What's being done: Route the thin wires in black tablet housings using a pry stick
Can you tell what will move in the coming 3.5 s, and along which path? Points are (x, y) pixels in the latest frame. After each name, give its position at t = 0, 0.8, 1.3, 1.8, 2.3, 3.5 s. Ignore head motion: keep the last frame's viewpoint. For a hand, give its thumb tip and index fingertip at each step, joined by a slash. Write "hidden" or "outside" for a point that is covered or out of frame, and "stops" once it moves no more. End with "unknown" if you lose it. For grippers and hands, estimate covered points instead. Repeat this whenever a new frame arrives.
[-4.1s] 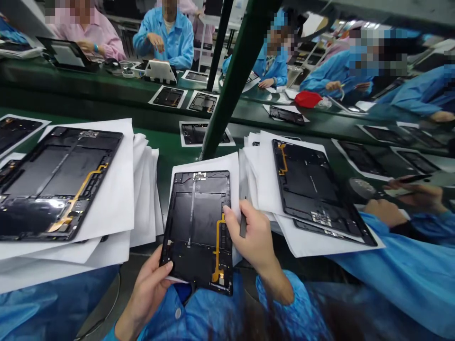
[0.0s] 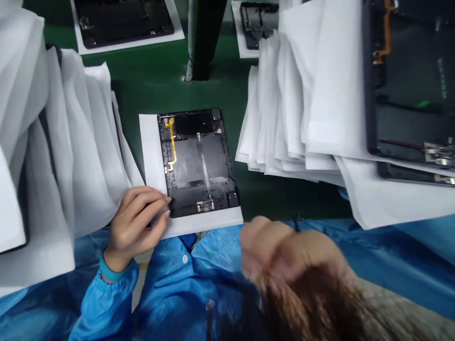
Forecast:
left hand: (164, 211)/(174, 202) (162, 209)/(170, 206) (159, 209)/(169, 206) (159, 208)/(170, 204) (163, 214)/(171, 209) (170, 212)/(174, 211)
right hand: (234, 269)/(224, 273) (181, 213)/(182, 215) (181, 212)/(183, 217) (182, 214)/(183, 220) (191, 213)/(183, 221) (182, 212)/(179, 216)

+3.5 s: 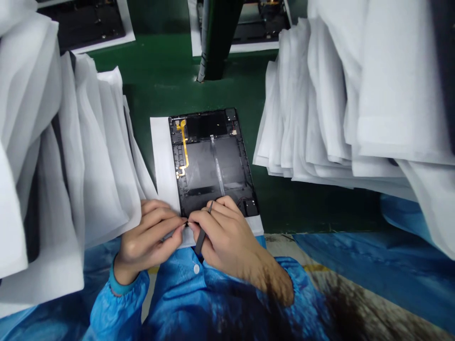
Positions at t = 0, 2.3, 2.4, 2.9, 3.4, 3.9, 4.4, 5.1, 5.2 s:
black pry stick: (202, 236) (198, 223) (198, 222) (200, 218) (200, 224) (202, 228) (206, 233) (211, 232) (212, 231)
left hand: (183, 222)/(188, 222) (160, 216)/(168, 210) (159, 218)/(168, 210) (157, 213)/(167, 212) (182, 220)/(177, 228) (189, 217)/(178, 226) (190, 219)/(179, 224) (188, 216)/(179, 224) (187, 216)/(178, 224)
right hand: (196, 222)/(193, 226) (193, 221)/(187, 223) (194, 221)/(187, 222) (197, 218)/(189, 223) (193, 219)/(188, 223) (197, 214)/(195, 227) (204, 222)/(193, 227) (226, 239)/(201, 220) (216, 235)/(200, 226)

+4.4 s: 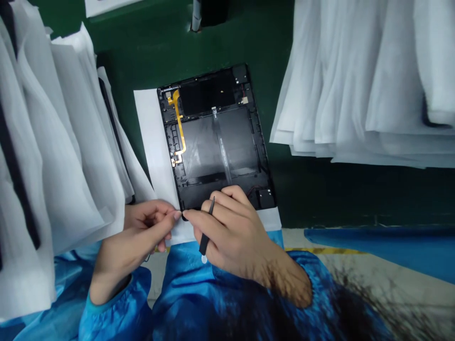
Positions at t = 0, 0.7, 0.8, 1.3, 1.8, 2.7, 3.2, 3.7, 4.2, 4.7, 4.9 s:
black pry stick: (207, 230) (210, 232) (211, 232) (211, 242) (206, 241) (195, 220) stops
right hand: (204, 217)/(192, 223) (226, 249)/(197, 218) (214, 238)/(197, 225) (197, 229)/(197, 232) (193, 223)/(196, 233) (196, 222)/(199, 237) (197, 222)/(200, 238) (193, 218)/(197, 235) (194, 219)/(198, 235) stops

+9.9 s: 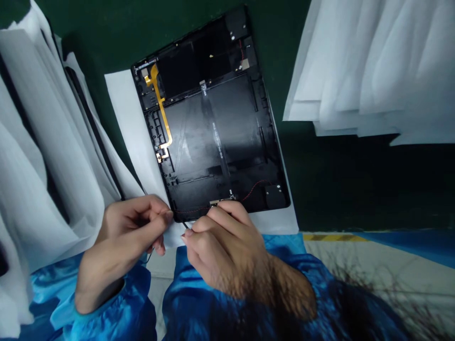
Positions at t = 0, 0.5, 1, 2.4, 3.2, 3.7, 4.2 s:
black pry stick: (186, 225) (186, 226) (189, 238) (213, 244) (194, 240) (194, 224) (190, 188)
right hand: (190, 230)/(192, 248) (189, 229)/(191, 248) (193, 243)/(195, 262) (206, 230)/(202, 246) (176, 231)/(164, 233) (173, 219)/(177, 226) (174, 194)/(185, 197)

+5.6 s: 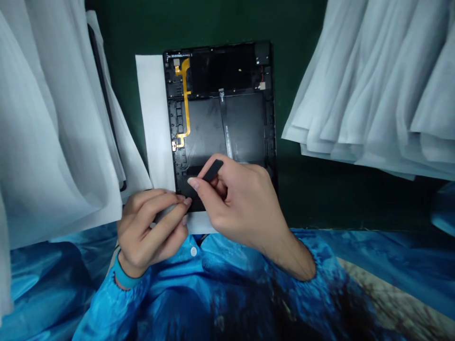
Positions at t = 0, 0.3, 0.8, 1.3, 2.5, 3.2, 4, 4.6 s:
black pry stick: (210, 173) (222, 172) (212, 182) (208, 187) (210, 186) (213, 184) (231, 187) (239, 189)
left hand: (178, 211)/(188, 205) (181, 210)/(189, 204) (186, 212)/(197, 202) (187, 213)/(197, 204) (186, 214)/(196, 205) (177, 213)/(186, 204) (180, 211)/(185, 205) (175, 215)/(183, 210)
right hand: (194, 179)/(204, 188) (205, 178)/(210, 189) (190, 187)/(195, 193) (186, 193)/(188, 197) (188, 192)/(190, 197) (194, 187)/(196, 196) (214, 188)/(215, 198) (212, 193)/(212, 194)

